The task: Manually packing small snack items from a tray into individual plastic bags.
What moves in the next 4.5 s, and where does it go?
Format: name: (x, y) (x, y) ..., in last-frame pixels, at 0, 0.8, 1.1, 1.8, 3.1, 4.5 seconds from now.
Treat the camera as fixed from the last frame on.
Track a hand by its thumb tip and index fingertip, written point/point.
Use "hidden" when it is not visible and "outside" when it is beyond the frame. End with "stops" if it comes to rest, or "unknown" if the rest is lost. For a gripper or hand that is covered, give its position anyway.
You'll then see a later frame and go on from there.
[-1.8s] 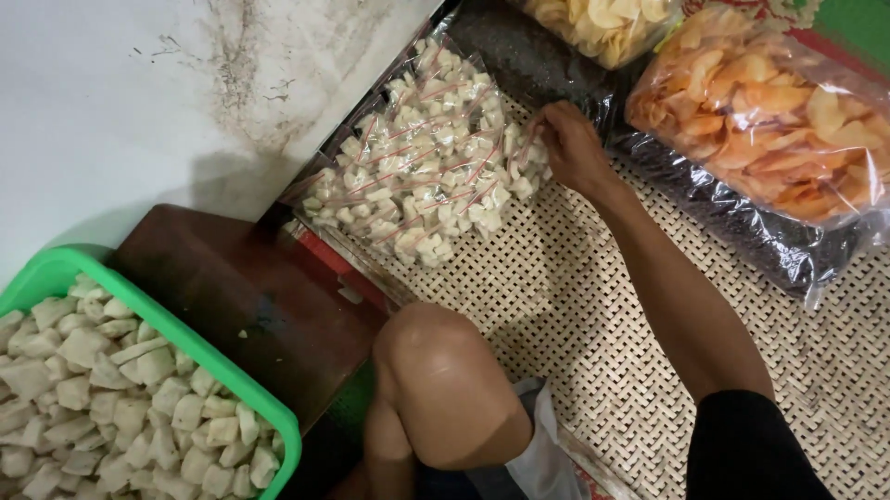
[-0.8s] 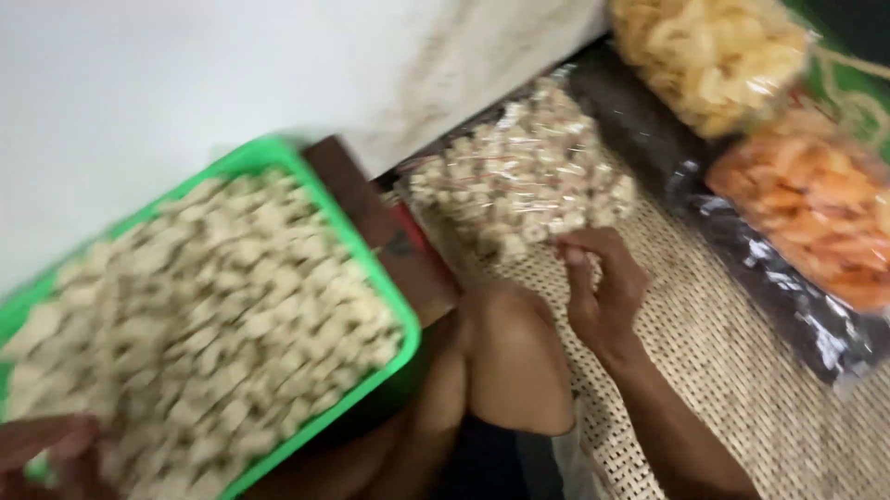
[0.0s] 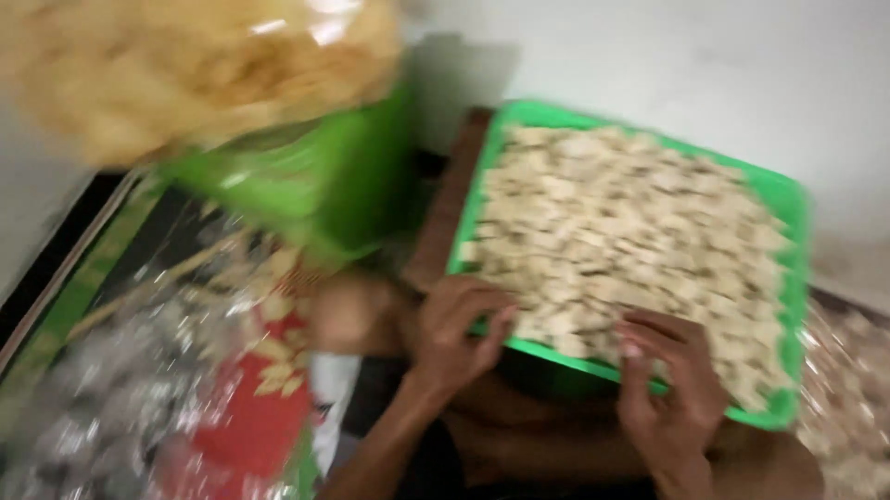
small clear zip bag with red seal: hidden hidden hidden (238, 322) (729, 262) (675, 220)
left hand: (512, 310)/(510, 306) (489, 319)/(491, 285) (480, 331)/(475, 299) (509, 337)/(500, 309) (756, 352)/(833, 233) (715, 234)/(714, 183)
right hand: (631, 341)/(631, 331) (215, 377)/(207, 371) (182, 360)/(176, 347) (243, 354)/(241, 349) (739, 281)/(745, 246) (754, 276)/(768, 260)

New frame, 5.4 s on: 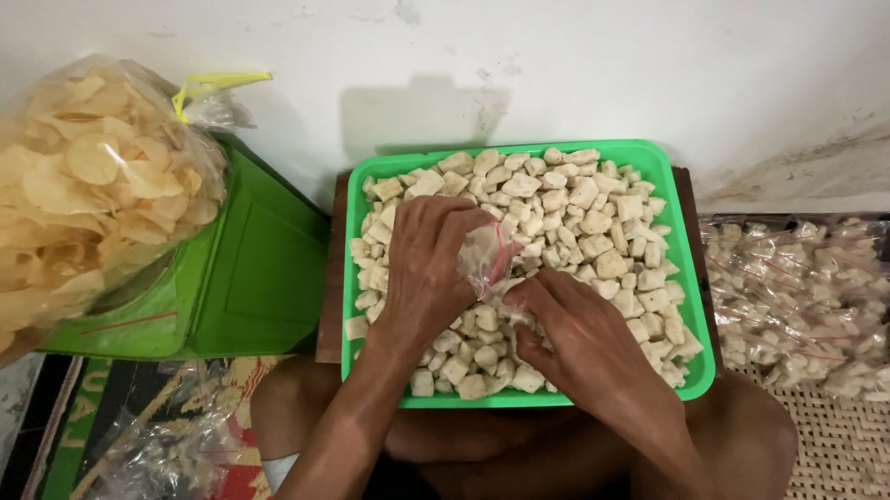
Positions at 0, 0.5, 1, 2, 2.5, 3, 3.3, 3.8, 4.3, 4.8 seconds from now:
small clear zip bag with red seal: (485, 260) (498, 269) (500, 272) (522, 290) (515, 283) (480, 261) (492, 263) (509, 282) (508, 286) (520, 294)
pale snack cube: hidden (532, 287) (499, 275) hidden hidden hidden hidden hidden hidden hidden
pale snack cube: hidden hidden hidden hidden hidden (521, 313) (539, 285) (515, 285) hidden hidden
left hand: (510, 243)/(488, 217) (513, 253)/(504, 229) (513, 264)/(507, 234) (537, 288)/(538, 243) (533, 281)/(528, 243) (516, 253)/(484, 209) (514, 258)/(501, 213) (536, 285)/(516, 242) (534, 287)/(524, 246) (536, 275)/(538, 247)
right hand: (525, 336)/(516, 304) (529, 308)/(554, 275) (505, 301)/(511, 282) (552, 282)/(544, 266) (567, 280)/(555, 256) (530, 325)/(535, 305) (546, 296)/(530, 263) (528, 303)/(539, 260) (508, 297)/(526, 279) (526, 281)/(539, 271)

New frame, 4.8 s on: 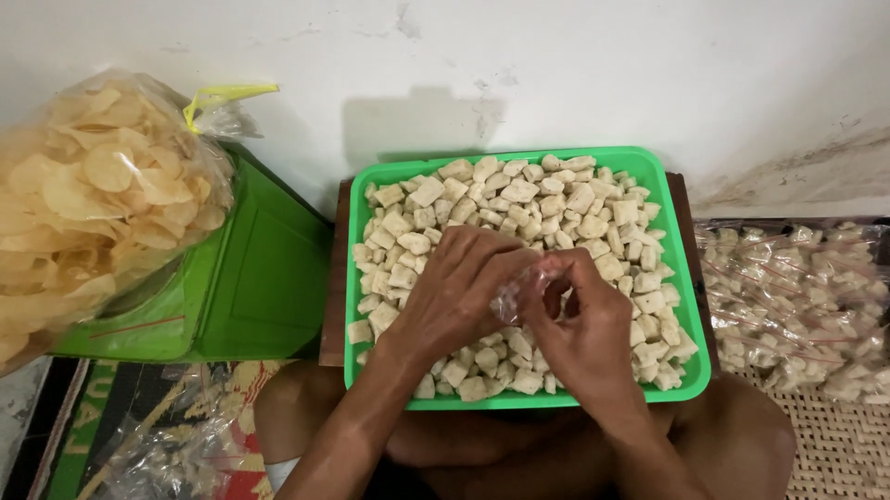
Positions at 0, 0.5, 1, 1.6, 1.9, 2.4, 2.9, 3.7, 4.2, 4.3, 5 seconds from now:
small clear zip bag with red seal: (517, 296) (520, 301) (502, 272) (521, 266) (510, 268) (511, 277) (474, 251) (507, 277) stops
pale snack cube: hidden hidden hidden hidden hidden hidden hidden (535, 273) (509, 262) hidden hidden
left hand: (533, 277)/(535, 250) (548, 304)/(552, 262) (525, 289)/(513, 230) (530, 294)/(511, 219) (528, 293)/(520, 225) (527, 298)/(525, 221) (487, 267)/(467, 201) (519, 289)/(525, 238) (520, 291)/(518, 233) (526, 297)/(519, 232) (516, 305)/(528, 240)
right hand: (523, 284)/(536, 274) (542, 288)/(538, 274) (510, 315)/(512, 283) (522, 297)/(546, 274) (531, 295)/(523, 278) (537, 305)/(507, 273) (496, 332)/(494, 308) (541, 289)/(557, 268) (506, 302)/(523, 260) (501, 311)/(523, 276) (494, 309)/(506, 263)

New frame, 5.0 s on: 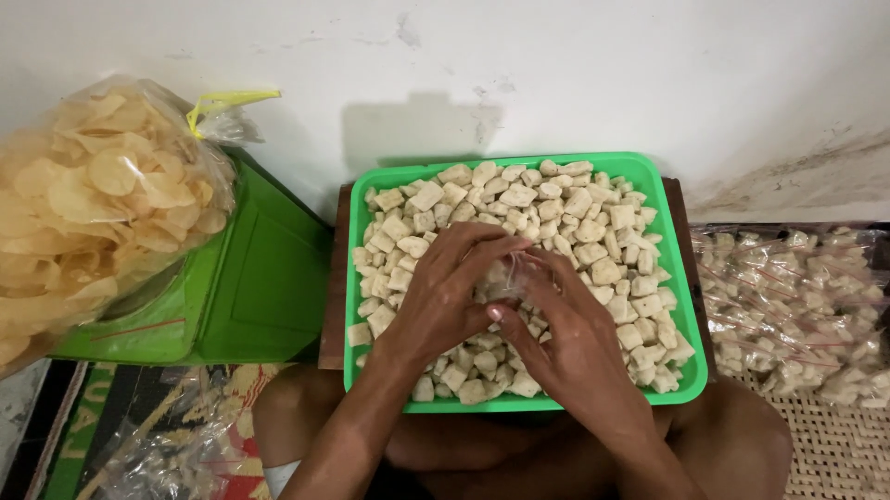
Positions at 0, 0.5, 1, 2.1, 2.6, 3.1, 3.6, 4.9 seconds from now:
small clear zip bag with red seal: (502, 281) (501, 278) (488, 256) (501, 278) (511, 267) (498, 255) (491, 254) (502, 282)
left hand: (514, 307)/(525, 242) (515, 297)/(518, 238) (494, 275)/(489, 218) (522, 304)/(519, 238) (506, 292)/(510, 225) (501, 276)/(492, 217) (506, 259)/(489, 217) (529, 289)/(526, 235)
right hand: (493, 311)/(504, 265) (507, 305)/(507, 266) (505, 331)/(500, 302) (516, 300)/(524, 273) (536, 290)/(537, 286) (555, 279)/(553, 263) (535, 294)/(540, 280) (513, 278)/(509, 261)

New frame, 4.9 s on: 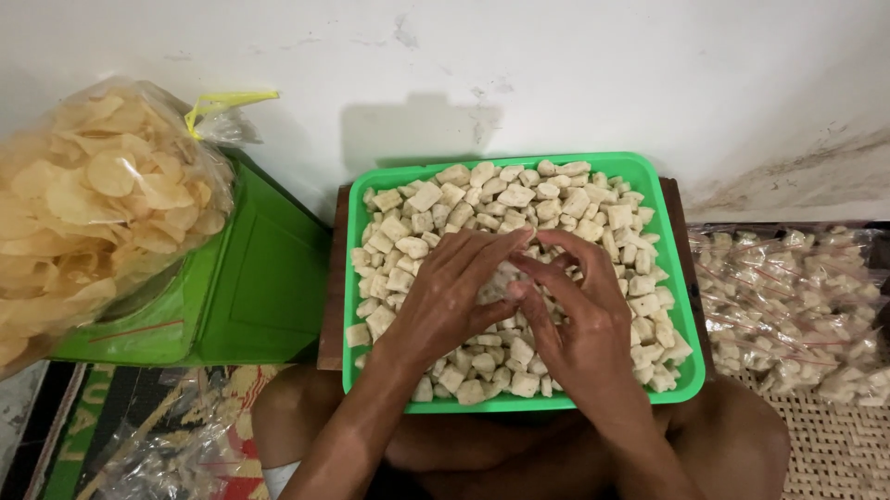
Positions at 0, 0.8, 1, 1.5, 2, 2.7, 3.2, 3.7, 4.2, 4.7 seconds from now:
small clear zip bag with red seal: (501, 282) (503, 294) (502, 295) (483, 262) (483, 264) (489, 267) (497, 273) (501, 277) (507, 274) (515, 269)
pale snack cube: hidden hidden hidden hidden hidden (535, 275) (547, 280) (513, 281) hidden hidden
left hand: (528, 289)/(525, 234) (526, 311)/(535, 233) (525, 315)/(533, 231) (495, 279)/(487, 215) (506, 264)/(488, 209) (514, 278)/(491, 216) (503, 294)/(503, 226) (508, 308)/(515, 233) (519, 308)/(514, 225) (514, 299)/(513, 225)
right hand: (512, 277)/(508, 260) (523, 284)/(508, 270) (536, 288)/(499, 269) (560, 277)/(548, 265) (530, 303)/(538, 288) (541, 292)/(534, 263) (550, 297)/(563, 263) (528, 298)/(521, 272) (534, 291)/(531, 266) (520, 298)/(532, 276)

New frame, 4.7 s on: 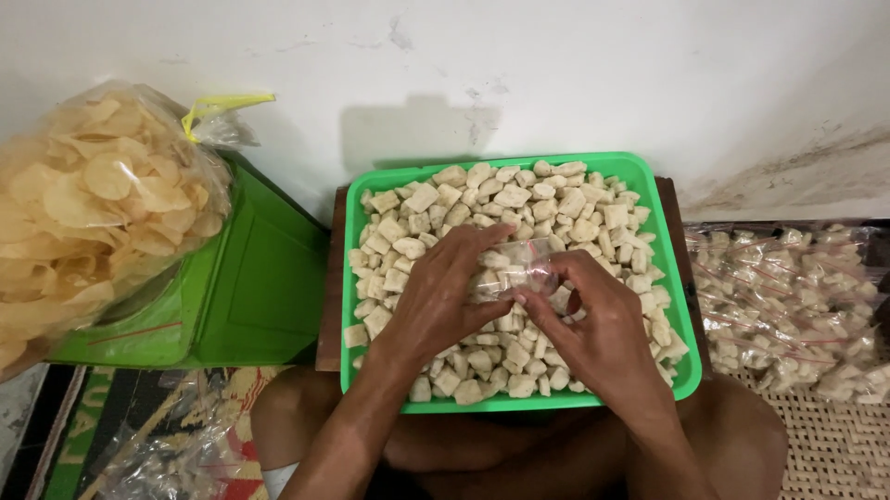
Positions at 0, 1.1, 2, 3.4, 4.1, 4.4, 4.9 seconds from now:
left hand: (512, 299)/(510, 225) (517, 299)/(513, 228) (519, 291)/(516, 226) (504, 279)/(517, 243) (509, 275)/(509, 241) (511, 277)/(509, 241) (505, 267)/(504, 238)
right hand: (518, 298)/(530, 276) (536, 276)/(539, 273) (529, 284)/(521, 270) (551, 273)/(533, 272) (566, 284)/(546, 282) (533, 293)/(529, 283) (540, 280)/(534, 277)

